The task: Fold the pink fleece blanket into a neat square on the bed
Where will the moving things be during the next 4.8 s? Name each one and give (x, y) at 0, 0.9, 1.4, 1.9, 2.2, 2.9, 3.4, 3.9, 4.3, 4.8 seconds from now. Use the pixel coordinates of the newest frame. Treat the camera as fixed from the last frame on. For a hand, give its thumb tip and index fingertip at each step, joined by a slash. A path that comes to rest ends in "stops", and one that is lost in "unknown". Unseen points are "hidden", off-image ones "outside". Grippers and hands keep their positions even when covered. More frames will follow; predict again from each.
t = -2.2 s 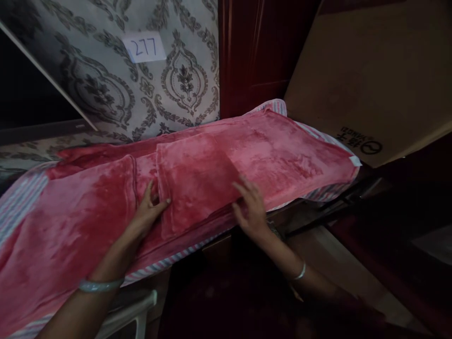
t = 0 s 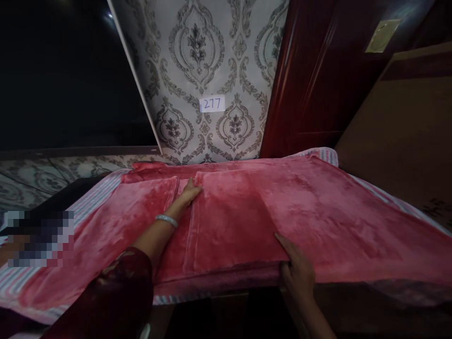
left hand: (204, 189)/(194, 177) (206, 172)/(195, 167) (200, 179)/(200, 177) (204, 175)/(200, 172) (201, 178)/(201, 176) (204, 213)/(195, 216) (204, 225)/(194, 230) (197, 235)/(191, 240) (222, 210)/(214, 192) (220, 192)/(215, 188)
right hand: (288, 264)/(275, 235) (244, 184)/(245, 174) (231, 186)/(235, 177) (232, 185)/(235, 176) (232, 185)/(235, 177) (233, 197)/(232, 188) (243, 220)/(241, 207) (244, 237)/(241, 219) (235, 200)/(237, 188) (236, 184)/(236, 177)

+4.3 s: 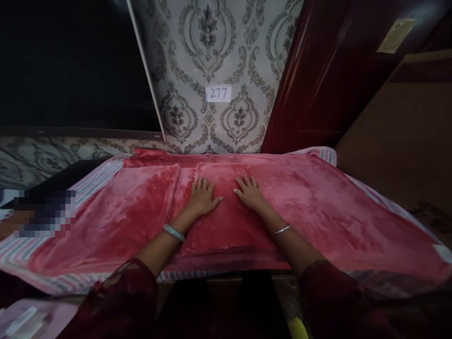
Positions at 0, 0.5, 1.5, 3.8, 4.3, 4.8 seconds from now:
left hand: (220, 198)/(213, 182) (220, 181)/(214, 178) (217, 178)/(210, 170) (174, 189)/(176, 180) (182, 175)/(181, 173) (174, 190)/(174, 182)
right hand: (234, 190)/(236, 179) (236, 175)/(236, 168) (231, 175)/(233, 169) unknown

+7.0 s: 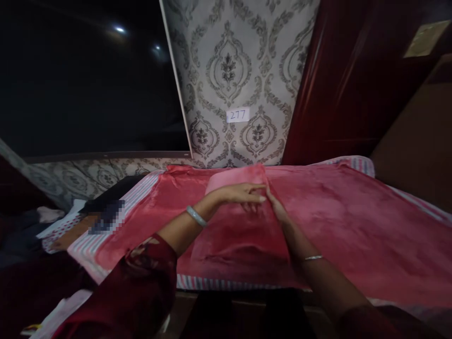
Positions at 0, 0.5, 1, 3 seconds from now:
pink fleece blanket: (239, 221) (239, 213) (245, 217) (257, 214)
right hand: (262, 186)/(245, 193) (258, 182)/(256, 180) unknown

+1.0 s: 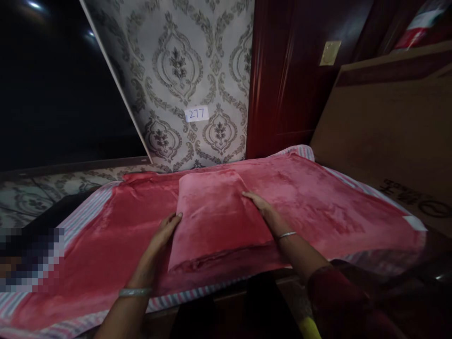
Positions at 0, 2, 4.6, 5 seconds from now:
left hand: (185, 210)/(185, 211) (226, 235)/(232, 232) (165, 210)/(166, 213) (149, 234)/(151, 232)

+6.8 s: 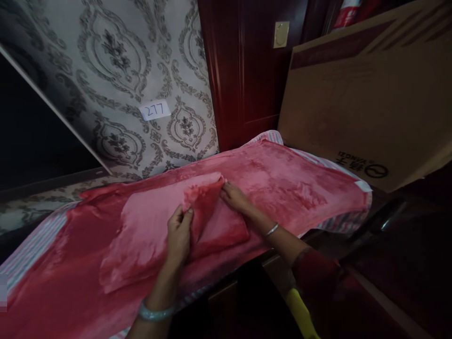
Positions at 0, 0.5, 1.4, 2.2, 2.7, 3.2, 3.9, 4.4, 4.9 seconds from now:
pink fleece blanket: (173, 229) (177, 227) (195, 220) (196, 224) (194, 225) (186, 227) (182, 226) stops
left hand: (193, 210)/(194, 212) (224, 242)/(229, 223) (161, 236)/(151, 222) (138, 201)/(138, 205) (140, 197)/(144, 198) (134, 207)/(138, 202) unknown
right hand: (221, 195)/(218, 183) (219, 186)/(216, 185) (222, 191)/(222, 183) (218, 181)/(218, 184) unknown

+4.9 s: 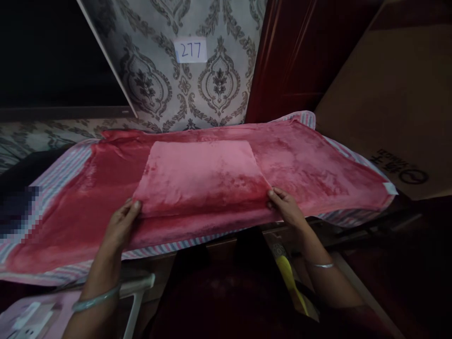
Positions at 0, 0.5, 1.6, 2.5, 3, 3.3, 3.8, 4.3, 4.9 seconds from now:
left hand: (143, 202)/(144, 206) (145, 202)/(146, 206) (212, 200)/(222, 186) (249, 204)/(250, 182) (253, 215)/(258, 194) (256, 215)/(259, 192) (225, 221)/(227, 197) (227, 222)/(226, 197) (184, 211)/(183, 193)
right hand: (267, 192)/(269, 199) (265, 193)/(268, 198) (217, 157)/(212, 148) (232, 155)/(221, 151) (227, 158)/(222, 149) (228, 154)/(225, 146) (189, 185)/(176, 175) (192, 156)/(189, 150) (162, 189)/(148, 185)

